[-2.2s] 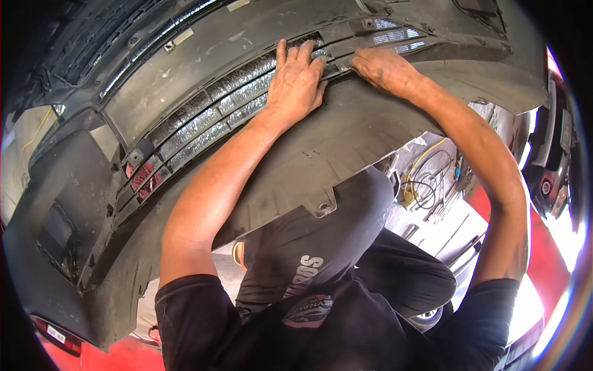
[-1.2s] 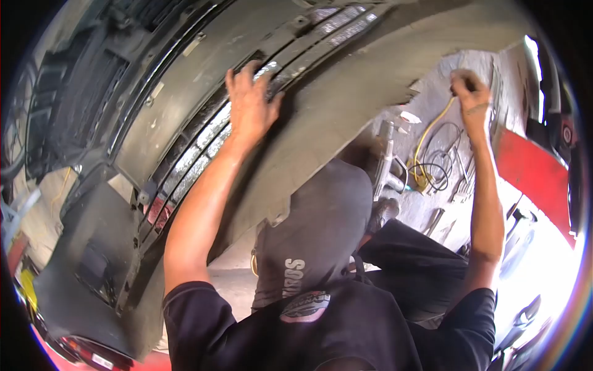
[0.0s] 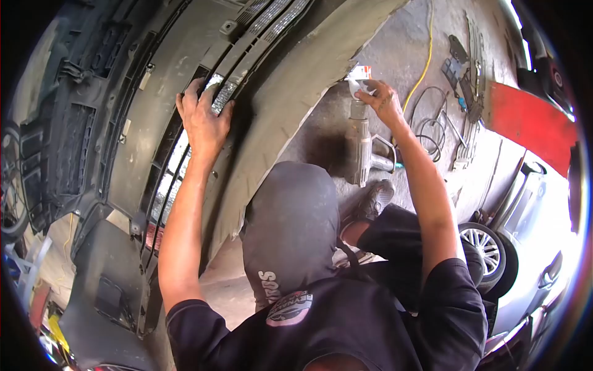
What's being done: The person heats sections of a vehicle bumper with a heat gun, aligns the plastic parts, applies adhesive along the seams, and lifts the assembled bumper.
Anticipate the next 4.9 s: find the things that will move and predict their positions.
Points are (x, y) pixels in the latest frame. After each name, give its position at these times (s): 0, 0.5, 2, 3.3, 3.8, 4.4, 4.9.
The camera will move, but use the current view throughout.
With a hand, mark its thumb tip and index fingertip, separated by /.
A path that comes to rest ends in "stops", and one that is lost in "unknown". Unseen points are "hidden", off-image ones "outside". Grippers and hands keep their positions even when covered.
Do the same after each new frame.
gray car front bumper with grille: (162, 116) (153, 127) (160, 130) hidden hidden (159, 131) (160, 132)
small white adhesive bottle: (358, 88) (398, 75) (236, 72) (235, 74) (234, 75) (233, 78) (228, 82)
right hand: (360, 96)/(365, 82) (401, 86)/(407, 71) (272, 55)/(256, 45) (271, 57)/(259, 48) (272, 56)/(262, 48) (272, 59)/(258, 49) (267, 63)/(254, 54)

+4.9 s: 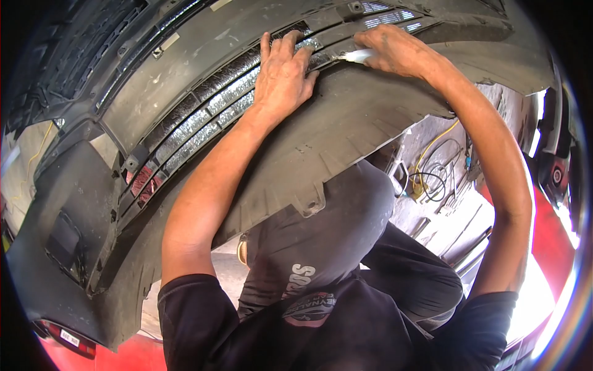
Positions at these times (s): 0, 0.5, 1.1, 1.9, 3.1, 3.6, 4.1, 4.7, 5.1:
gray car front bumper with grille: (222, 61) (222, 62) (215, 56) (204, 49) (243, 28) (243, 20) (256, 16) (304, 3) (281, 3)
small white adhesive bottle: (359, 57) (358, 57) (359, 57) (485, 63) (442, 145) (427, 123) (422, 122) stops
right hand: (372, 59)/(363, 45) (374, 60)/(362, 41) (372, 60)/(362, 45) (475, 74)/(479, 57) (437, 148)/(439, 143) (422, 122)/(426, 124) (424, 142)/(431, 135) (367, 159)/(365, 143) (357, 154)/(358, 142)

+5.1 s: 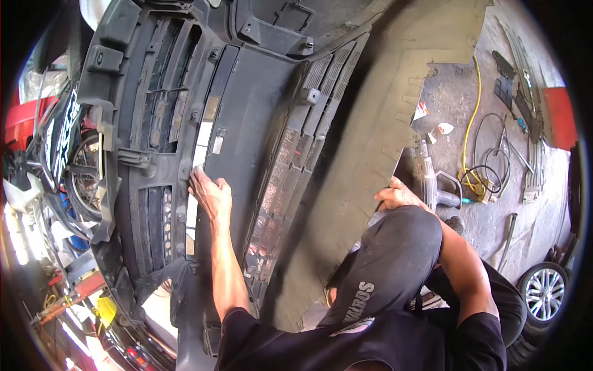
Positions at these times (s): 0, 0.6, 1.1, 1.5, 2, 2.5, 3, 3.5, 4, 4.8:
gray car front bumper with grille: (243, 158) (255, 148) (193, 179) (184, 193) (191, 186) (195, 174) (262, 355) stops
left hand: (214, 180)/(200, 165) (203, 172)/(201, 160) (147, 194)/(141, 172) (162, 196)/(159, 194) (185, 193)/(174, 196) (185, 182)/(148, 170) (269, 241)/(245, 207) (280, 333)/(265, 318) outside/(275, 366) (404, 365)/(386, 357)
right hand: (381, 209)/(378, 198) (372, 195)/(366, 186) (314, 181)/(315, 170) (311, 174)/(304, 169) (442, 113)/(440, 104) (469, 152)/(463, 139) (466, 157)/(461, 146) (465, 157)/(461, 147) (452, 153)/(448, 147) (439, 150)/(435, 145)

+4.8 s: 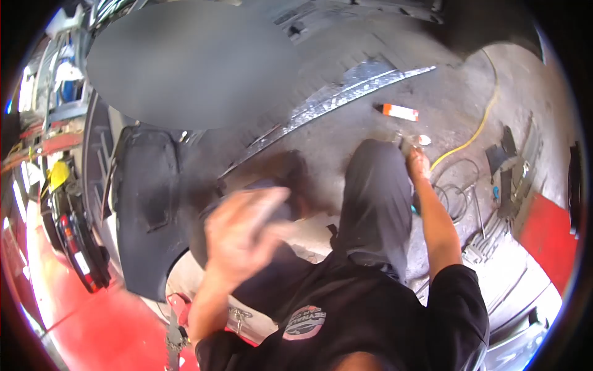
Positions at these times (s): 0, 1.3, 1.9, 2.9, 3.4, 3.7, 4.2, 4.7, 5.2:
gray car front bumper with grille: (213, 134) (213, 134) (213, 134) (213, 134) (213, 134) (205, 75) (219, 84) (219, 76) (219, 84)
left hand: (292, 229)/(282, 195) (348, 330)/(339, 240) (264, 211)/(251, 183) (233, 171)/(227, 167) (209, 235)/(221, 227) (96, 45)/(151, 35) (138, 25)/(164, 31) (134, 40)/(161, 43) (141, 31)/(168, 35)
right hand: (411, 157)/(410, 151) (421, 159)/(423, 154) (428, 162)/(431, 157) (207, 23)/(210, 26) unknown

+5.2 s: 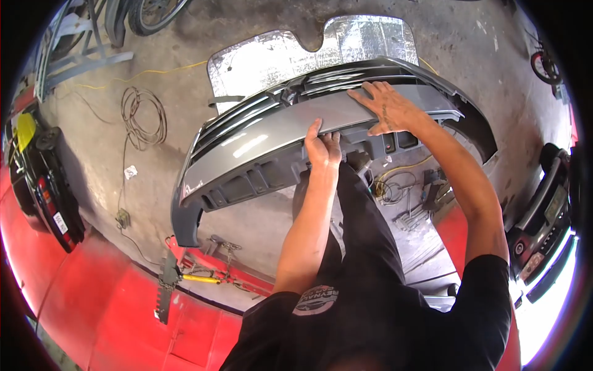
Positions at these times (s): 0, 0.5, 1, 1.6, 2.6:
gray car front bumper with grille: (304, 119) (302, 122) (293, 132) (290, 172) (270, 213)
left hand: (317, 119)/(317, 114) (316, 119)/(316, 115) (301, 130)/(302, 126) (291, 232)/(293, 219) (265, 303)/(270, 300)
right hand: (374, 134)/(352, 91) (374, 134)/(354, 89) (376, 143)/(358, 96) (372, 281)/(387, 234) (262, 338)/(292, 335)

